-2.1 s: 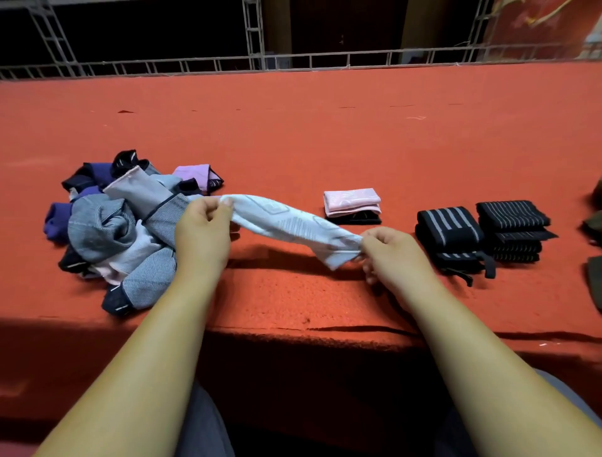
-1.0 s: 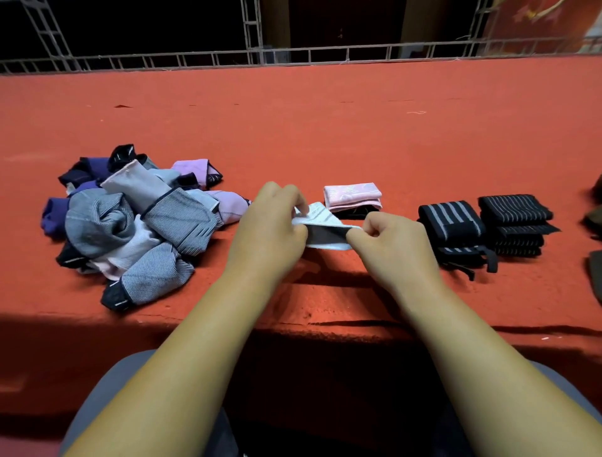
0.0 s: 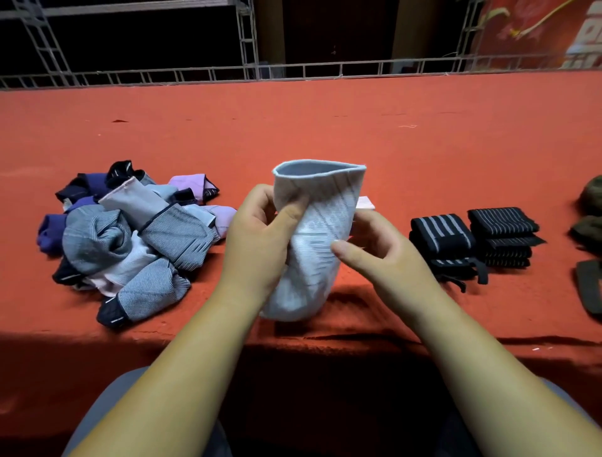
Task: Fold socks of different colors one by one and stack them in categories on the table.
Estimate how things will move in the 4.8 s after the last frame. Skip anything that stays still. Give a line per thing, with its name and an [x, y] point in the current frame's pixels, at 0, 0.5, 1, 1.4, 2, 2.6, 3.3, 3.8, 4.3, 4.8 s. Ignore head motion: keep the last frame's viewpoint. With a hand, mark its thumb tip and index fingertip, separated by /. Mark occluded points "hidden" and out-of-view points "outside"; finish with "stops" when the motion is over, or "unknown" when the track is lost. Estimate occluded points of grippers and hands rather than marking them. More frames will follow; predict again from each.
light gray patterned sock: [312, 237] [321, 263] [328, 274] [321, 279] [325, 285] [327, 302] [330, 296] [321, 279] [329, 264] [332, 271]
left hand: [302, 198]/[292, 212] [308, 232]/[309, 207] [299, 229]/[312, 230] [292, 227]/[307, 228] [294, 260]/[303, 245] [297, 255]/[303, 252] [312, 275]/[317, 268] [302, 263]/[307, 246] [295, 255]/[312, 262] [298, 246]/[316, 251]
right hand: [333, 245]/[337, 218] [344, 238]/[344, 231] [348, 228]/[344, 232] [347, 236]/[340, 236] [353, 255]/[340, 243] [341, 264]/[349, 262] [343, 275]/[333, 264] [350, 269]/[336, 248] [356, 267]/[337, 245] [353, 254]/[338, 254]

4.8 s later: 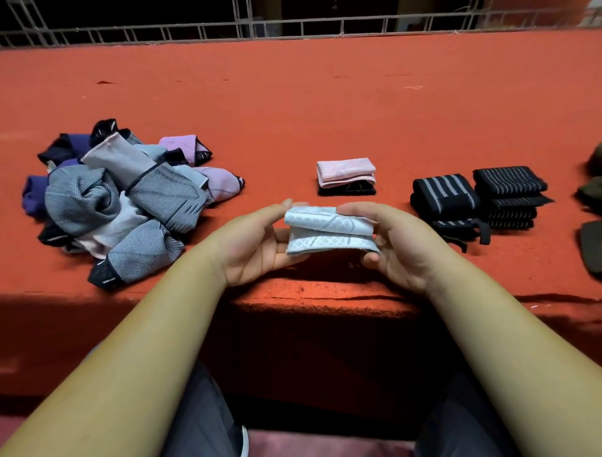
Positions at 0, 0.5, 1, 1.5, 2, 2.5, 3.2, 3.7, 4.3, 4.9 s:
light gray patterned sock: [330, 231] [325, 218] [333, 210] [332, 209] [333, 209] [334, 190] [347, 159] stops
black patterned sock with gray lining: [169, 198] [169, 198] [169, 198] [169, 198] [169, 198] [169, 198] [169, 198] [169, 198] [160, 179] [298, 195]
left hand: [295, 205]/[314, 212] [304, 228]/[310, 212] [311, 219]/[302, 210] [310, 222]/[303, 214] [310, 216]/[304, 215] [308, 200]/[315, 192] [325, 185]/[329, 166] [310, 188]/[312, 176] [189, 224]/[182, 210] [273, 192]/[278, 185]
right hand: [352, 214]/[336, 213] [349, 219]/[346, 215] [360, 210]/[360, 202] [364, 215]/[358, 200] [366, 217]/[363, 216] [365, 198]/[361, 190] [363, 185]/[366, 163] [361, 191]/[358, 176] [326, 228]/[314, 226] [331, 203]/[323, 198]

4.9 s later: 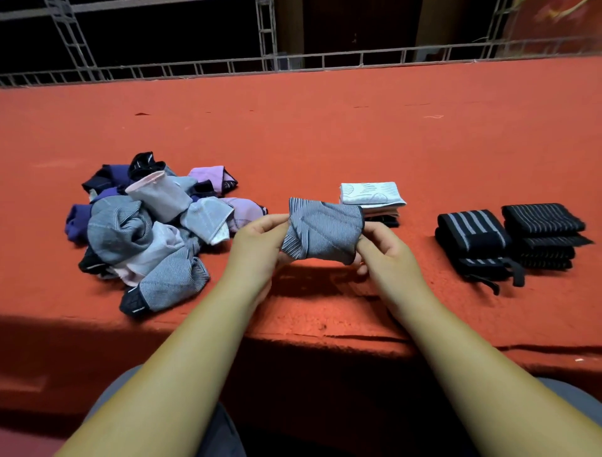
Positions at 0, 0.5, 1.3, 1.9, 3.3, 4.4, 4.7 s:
black patterned sock with gray lining: [323, 231] [334, 248] [331, 223] [308, 274] [331, 281] [326, 287] [326, 286]
left hand: [297, 227]/[303, 221] [338, 234]/[331, 229] [241, 209]/[251, 222] [293, 195]/[298, 193] [318, 219]/[321, 210] [291, 243]/[306, 237] [320, 260]/[320, 249]
right hand: [355, 239]/[346, 234] [348, 242]/[354, 251] [445, 205]/[433, 216] [342, 231]/[332, 248] [378, 215]/[371, 209] [362, 245]/[350, 244] [347, 261]/[350, 241]

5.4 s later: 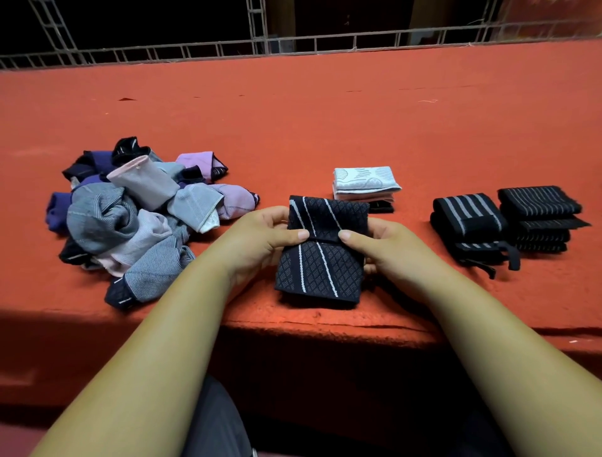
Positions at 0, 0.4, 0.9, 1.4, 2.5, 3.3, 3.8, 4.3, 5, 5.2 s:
black patterned sock with gray lining: [323, 249] [329, 241] [330, 237] [335, 214] [368, 158] [365, 171] stops
black patterned sock with gray lining: [150, 272] [150, 272] [150, 272] [150, 272] [150, 272] [150, 272] [150, 272] [150, 272] [210, 246] [256, 237]
left hand: [305, 240]/[309, 225] [293, 225]/[310, 223] [311, 232]/[314, 220] [317, 221]/[317, 223] [333, 172]/[344, 159] [338, 204]/[342, 173] [330, 207]/[338, 184] [252, 228]/[263, 218] [207, 233]/[207, 231] [229, 211]/[231, 207]
right hand: [340, 234]/[333, 231] [355, 236]/[336, 216] [347, 230]/[337, 215] [365, 228]/[366, 213] [383, 185]/[386, 154] [384, 199]/[386, 171] [374, 208]/[374, 180] [331, 238]/[316, 231] [303, 265]/[290, 262] [285, 257]/[283, 240]

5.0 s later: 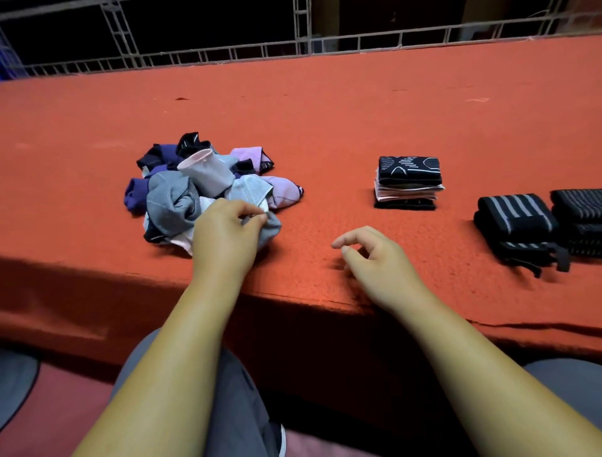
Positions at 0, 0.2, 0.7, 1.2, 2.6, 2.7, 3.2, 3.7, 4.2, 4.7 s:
black patterned sock with gray lining: [263, 229] [306, 223] [351, 228] [363, 237] [330, 257] [332, 258] [349, 263] [344, 261] [357, 257] [359, 259]
left hand: [263, 217]/[263, 215] [285, 198]/[287, 195] [303, 209]/[306, 206] [354, 212]/[353, 210] [298, 195]/[305, 190] [289, 208]/[298, 187] [344, 228]/[353, 220] [305, 200]/[304, 213] [331, 182]/[337, 189] [337, 179]/[346, 184]
right hand: [346, 252]/[335, 248] [331, 243]/[329, 228] [372, 233]/[379, 218] [378, 230]/[374, 221] [345, 244]/[343, 229] [352, 238]/[350, 226] [360, 237]/[369, 216] [374, 248]/[374, 220] [374, 203]/[370, 224] [367, 206]/[364, 202]

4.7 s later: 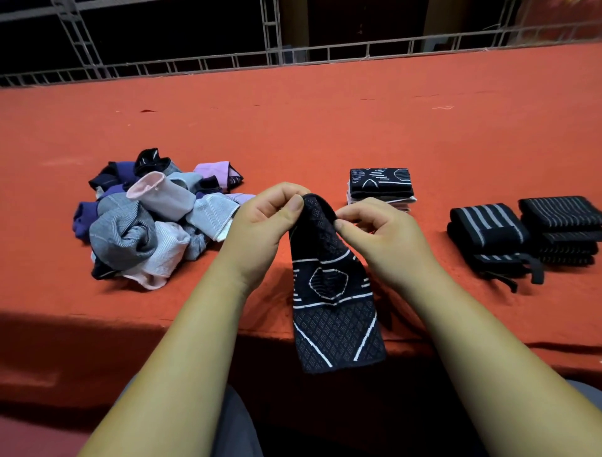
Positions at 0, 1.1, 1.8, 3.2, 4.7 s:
black patterned sock with gray lining: [331, 285] [328, 292] [330, 304] [331, 268] [331, 285]
left hand: [302, 199]/[312, 204] [316, 228]/[320, 216] [303, 200]/[308, 211] [301, 214]/[309, 221] [290, 242]/[305, 240]
right hand: [336, 225]/[333, 222] [357, 212]/[369, 204] [341, 227]/[337, 229] [355, 231]/[352, 228] [353, 244]/[352, 243]

